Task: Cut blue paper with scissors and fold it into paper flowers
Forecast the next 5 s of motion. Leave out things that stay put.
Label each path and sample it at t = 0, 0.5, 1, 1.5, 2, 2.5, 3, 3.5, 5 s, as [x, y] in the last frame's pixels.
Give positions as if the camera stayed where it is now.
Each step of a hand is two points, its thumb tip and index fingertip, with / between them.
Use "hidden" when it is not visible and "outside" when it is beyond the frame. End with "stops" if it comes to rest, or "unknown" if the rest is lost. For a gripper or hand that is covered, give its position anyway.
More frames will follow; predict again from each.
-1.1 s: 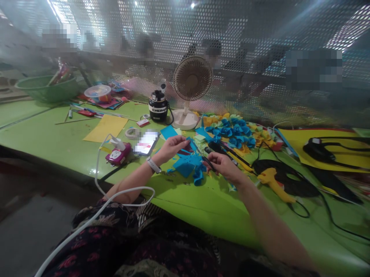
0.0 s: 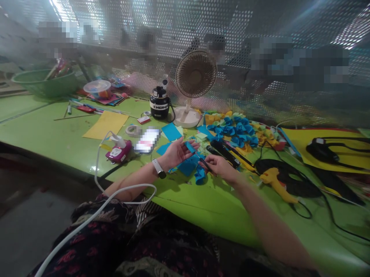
black-handled scissors: [204, 162] [202, 158] [206, 152] [209, 150] [207, 149] hidden hidden hidden hidden
small folded blue paper piece: [190, 147] [186, 148] [186, 149] [181, 139] [179, 141] [183, 142] [187, 143] [184, 142] [192, 148]
left hand: [189, 136]/[200, 139] [192, 136]/[198, 140] [193, 143]/[196, 138] [192, 138]/[195, 133] [186, 136]/[188, 130] [189, 135]/[191, 129] [193, 138]/[197, 132] [189, 142]/[194, 139] [201, 148]/[201, 150]
right hand: [203, 162]/[210, 165] [205, 159]/[209, 165] [211, 158]/[217, 160] [212, 153]/[216, 158] [210, 150]/[211, 154] [203, 147]/[202, 147] [194, 144]/[198, 144] [201, 145]/[205, 152] [209, 162]/[214, 163]

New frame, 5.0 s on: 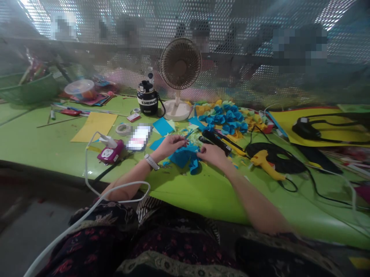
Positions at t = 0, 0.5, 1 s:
small folded blue paper piece: [185, 141] [181, 148] [181, 149]
left hand: [194, 140]/[194, 142] [192, 149]/[194, 150] [190, 150]/[192, 150]
right hand: [204, 153]/[208, 154] [207, 140]/[202, 137] [203, 151]/[198, 150]

